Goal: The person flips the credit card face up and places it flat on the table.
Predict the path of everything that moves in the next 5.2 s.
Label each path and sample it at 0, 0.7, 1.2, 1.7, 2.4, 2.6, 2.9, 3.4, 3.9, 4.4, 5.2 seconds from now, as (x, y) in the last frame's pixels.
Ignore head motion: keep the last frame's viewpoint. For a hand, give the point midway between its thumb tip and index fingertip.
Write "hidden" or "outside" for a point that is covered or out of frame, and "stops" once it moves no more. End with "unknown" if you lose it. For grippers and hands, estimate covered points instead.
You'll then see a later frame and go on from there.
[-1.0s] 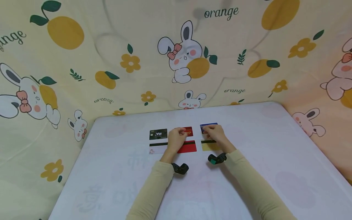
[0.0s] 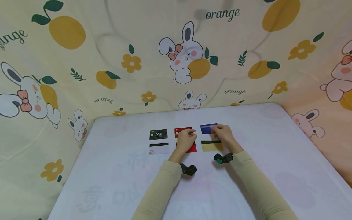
left hand: (199, 133) (202, 132) (205, 133) (205, 132) (206, 131) (206, 130) (206, 130) (205, 130) (206, 131) (204, 129) (204, 126)
right hand: (215, 127) (221, 128) stops

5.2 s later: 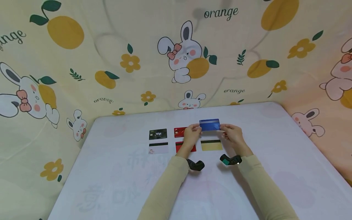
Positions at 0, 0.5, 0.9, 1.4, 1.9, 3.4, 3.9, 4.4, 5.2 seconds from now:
left hand: (204, 126) (204, 127) (204, 127) (207, 126) (208, 127) (209, 125) stops
right hand: (223, 127) (223, 127) (222, 126) (220, 126) (220, 126) (213, 132) (210, 132) (210, 132) (214, 130)

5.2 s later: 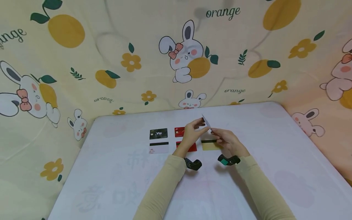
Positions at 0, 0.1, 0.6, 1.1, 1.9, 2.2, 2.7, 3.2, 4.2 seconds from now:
blue VIP card: (206, 122) (207, 122) (208, 122) (208, 124) (208, 125) (208, 125) (208, 127) stops
left hand: (210, 122) (210, 122) (207, 121) (205, 124) (203, 127) (204, 128) (204, 130) stops
right hand: (215, 129) (215, 129) (218, 128) (221, 127) (221, 126) (222, 127) (222, 129) stops

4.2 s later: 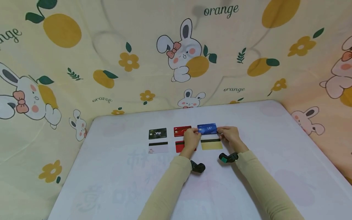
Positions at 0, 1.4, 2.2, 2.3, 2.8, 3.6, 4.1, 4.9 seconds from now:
left hand: (203, 131) (203, 131) (203, 130) (202, 131) (193, 139) (170, 145) (154, 147) (150, 148)
right hand: (221, 130) (222, 130) (217, 131) (215, 132) (198, 140) (176, 150) (171, 151) (172, 146)

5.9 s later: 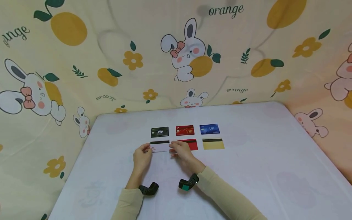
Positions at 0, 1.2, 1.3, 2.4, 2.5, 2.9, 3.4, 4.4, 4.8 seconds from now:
left hand: (154, 146) (153, 144) (153, 144) (155, 143) (156, 142) (160, 144) (163, 146) (164, 146) (164, 143)

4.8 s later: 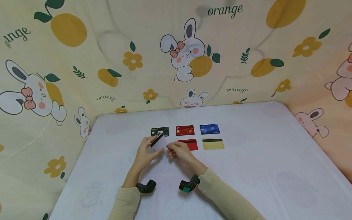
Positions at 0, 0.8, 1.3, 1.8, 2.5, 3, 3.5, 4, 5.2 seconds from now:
left hand: (164, 143) (164, 143) (164, 143) (163, 143) (162, 143) (159, 140) (155, 139) (155, 140) (152, 143)
right hand: (170, 146) (167, 152) (165, 152) (164, 152) (167, 151) (169, 148) (170, 148) (172, 148) (171, 144)

